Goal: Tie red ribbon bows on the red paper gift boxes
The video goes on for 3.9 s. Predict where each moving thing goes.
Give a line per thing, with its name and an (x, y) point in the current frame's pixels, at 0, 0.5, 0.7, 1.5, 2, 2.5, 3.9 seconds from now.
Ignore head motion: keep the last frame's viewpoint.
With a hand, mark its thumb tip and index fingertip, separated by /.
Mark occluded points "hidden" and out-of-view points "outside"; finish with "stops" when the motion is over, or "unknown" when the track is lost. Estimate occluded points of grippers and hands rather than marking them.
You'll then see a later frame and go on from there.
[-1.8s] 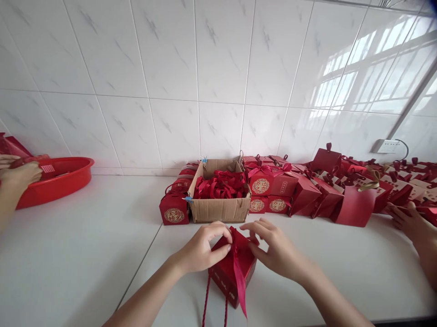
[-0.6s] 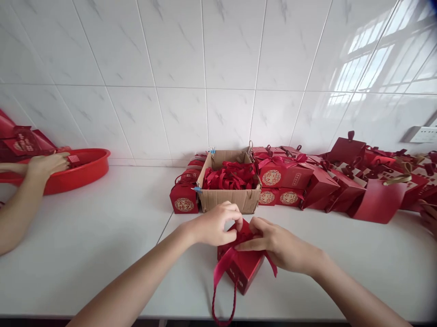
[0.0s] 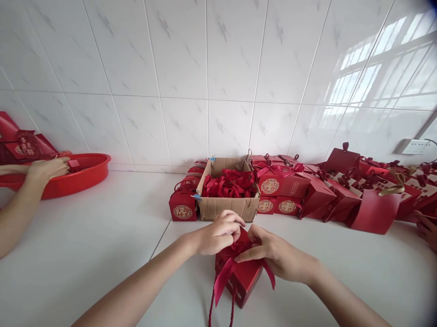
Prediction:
red paper gift box: (240, 273) (240, 274) (239, 273) (240, 271) (241, 270) (244, 267) (241, 265)
left hand: (230, 242)/(232, 245) (232, 248)/(236, 250) (235, 254)/(232, 251) (241, 243)/(231, 243) (243, 242)/(229, 242) (248, 249)/(230, 242) (246, 249)/(240, 247)
right hand: (254, 253)/(233, 262) (254, 255)/(233, 263) (253, 256)/(233, 265) (253, 257)/(233, 261) (256, 257)/(234, 260) (258, 240)/(250, 238) (262, 237)/(262, 236)

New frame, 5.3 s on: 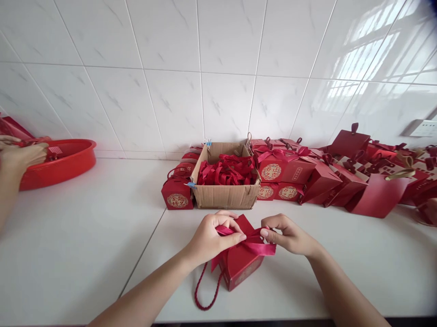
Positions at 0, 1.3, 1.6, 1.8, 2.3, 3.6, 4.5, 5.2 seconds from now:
red paper gift box: (240, 257) (239, 257) (238, 258) (238, 257) (255, 249) (291, 205) stops
red satin ribbon bow: (245, 240) (241, 241) (236, 241) (235, 239) (255, 233) (295, 189) stops
red paper gift box: (178, 194) (178, 194) (178, 194) (178, 194) (178, 194) (177, 199) (173, 208) (173, 218)
left hand: (246, 237)/(243, 238) (223, 199)/(219, 231) (225, 203)/(221, 235) (223, 203)/(220, 234) (224, 207)/(237, 204) (173, 190)/(165, 180) (175, 193)/(170, 193) (179, 208)/(176, 195)
right hand: (260, 234)/(274, 245) (266, 219)/(262, 221) (242, 246)/(239, 243) (243, 242)/(242, 243) (269, 237)/(267, 239) (298, 194)/(300, 188) (298, 196)/(299, 192) (302, 194)/(301, 191)

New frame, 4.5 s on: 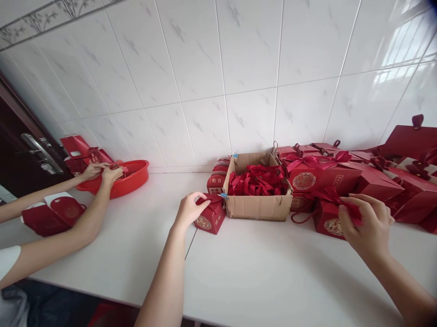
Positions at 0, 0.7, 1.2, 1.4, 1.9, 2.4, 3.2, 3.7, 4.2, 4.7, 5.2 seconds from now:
red paper gift box: (335, 219) (335, 214) (323, 212) stops
red paper gift box: (210, 214) (211, 222) (255, 236) (255, 236) (260, 237) (268, 230) stops
red satin ribbon: hidden hidden hidden hidden (276, 173) (282, 167) (267, 160) (236, 165) (236, 179) (292, 229) (294, 219)
left hand: (211, 200)/(207, 200) (216, 214)/(212, 203) (255, 221)/(253, 209) (253, 220)/(253, 211) (258, 210)/(251, 210) (278, 181)/(272, 165) (234, 160)/(228, 178) (171, 155)/(161, 176) unknown
right hand: (341, 206)/(342, 200) (346, 204)/(344, 199) (286, 180)/(282, 180) (274, 187)/(275, 185) (284, 176)/(278, 175) (295, 166)/(290, 161) (319, 156)/(309, 148) (336, 177)/(341, 180) (318, 167)/(348, 179) (312, 165)/(304, 173) (285, 205)/(297, 220)

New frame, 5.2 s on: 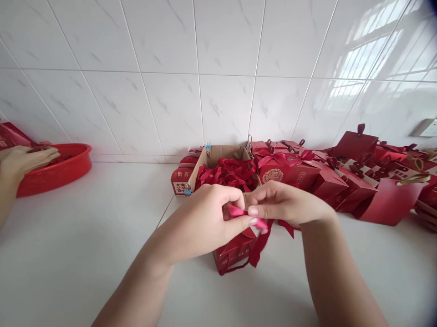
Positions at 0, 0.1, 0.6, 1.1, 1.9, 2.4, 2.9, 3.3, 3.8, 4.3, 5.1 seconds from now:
red paper gift box: (234, 251) (234, 251) (232, 244) (233, 248) (230, 252) (230, 249) (226, 249) (225, 249) (224, 250) (224, 252) (223, 254)
red satin ribbon: (259, 227) (275, 228) (273, 234) (271, 243) (262, 243) (253, 222) (269, 226) (237, 238) (237, 237) (238, 237) (239, 242)
left hand: (252, 215)/(236, 226) (248, 215)/(231, 224) (233, 238)/(226, 228) (232, 239)/(239, 229) (236, 224)/(231, 228) (235, 213)/(215, 218) (220, 228)/(210, 225) (207, 216)/(199, 221) (206, 217)/(199, 223) (208, 218)/(201, 225) (204, 220)/(206, 222)
right hand: (251, 211)/(262, 227) (261, 212)/(275, 220) (253, 216)/(262, 224) (261, 227)/(273, 219) (247, 224)/(251, 226) (255, 197)/(260, 202) (324, 185)/(316, 186) (218, 209)/(236, 218) (222, 219)/(237, 220) (219, 212)/(231, 218) (216, 214)/(221, 225)

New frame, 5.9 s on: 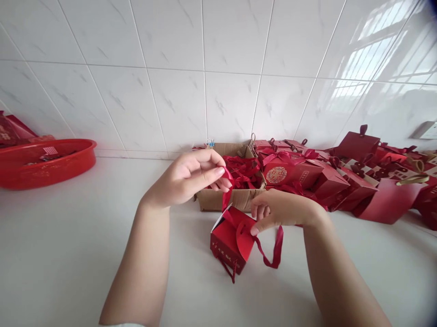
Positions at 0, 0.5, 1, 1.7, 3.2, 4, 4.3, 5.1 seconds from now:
red paper gift box: (233, 241) (233, 241) (231, 240) (235, 246) (238, 249) (239, 248) stops
red satin ribbon: (242, 227) (225, 207) (234, 221) (239, 230) (230, 227) stops
left hand: (225, 172)/(223, 177) (211, 158)/(216, 165) (204, 206)/(187, 202) (214, 229)/(208, 228) unknown
right hand: (250, 233)/(259, 223) (254, 247)/(247, 222) (257, 234)/(254, 220) (258, 231)/(258, 229) (272, 228)/(267, 218) (258, 225)/(268, 226) (265, 220)/(264, 223) (276, 210)/(269, 212)

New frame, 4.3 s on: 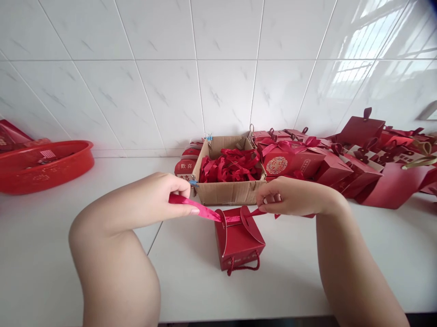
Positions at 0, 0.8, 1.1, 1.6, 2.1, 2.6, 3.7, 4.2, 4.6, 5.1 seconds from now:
red paper gift box: (239, 239) (236, 237) (237, 236) (241, 238) (237, 240) (235, 242) (249, 239) (256, 237) (249, 234) (245, 225)
red satin ribbon: (230, 219) (229, 217) (230, 217) (233, 218) (232, 220) (231, 220) (235, 208) (242, 208) (247, 212) (243, 204)
left hand: (196, 209)/(169, 210) (192, 197)/(183, 200) (195, 193)/(171, 199) (171, 224)/(174, 225) (180, 169)/(176, 172) (198, 150)/(186, 151) (226, 148)/(219, 151) (230, 150)/(231, 140) (224, 142)/(223, 133) (215, 130)/(209, 127)
right hand: (265, 209)/(265, 213) (276, 199)/(269, 202) (286, 207)/(275, 204) (291, 214)/(285, 212) (284, 185)/(289, 184) (308, 142)/(285, 156) (308, 138)/(307, 148) (313, 137)/(309, 148) (307, 135)/(307, 150) (312, 129)/(313, 146)

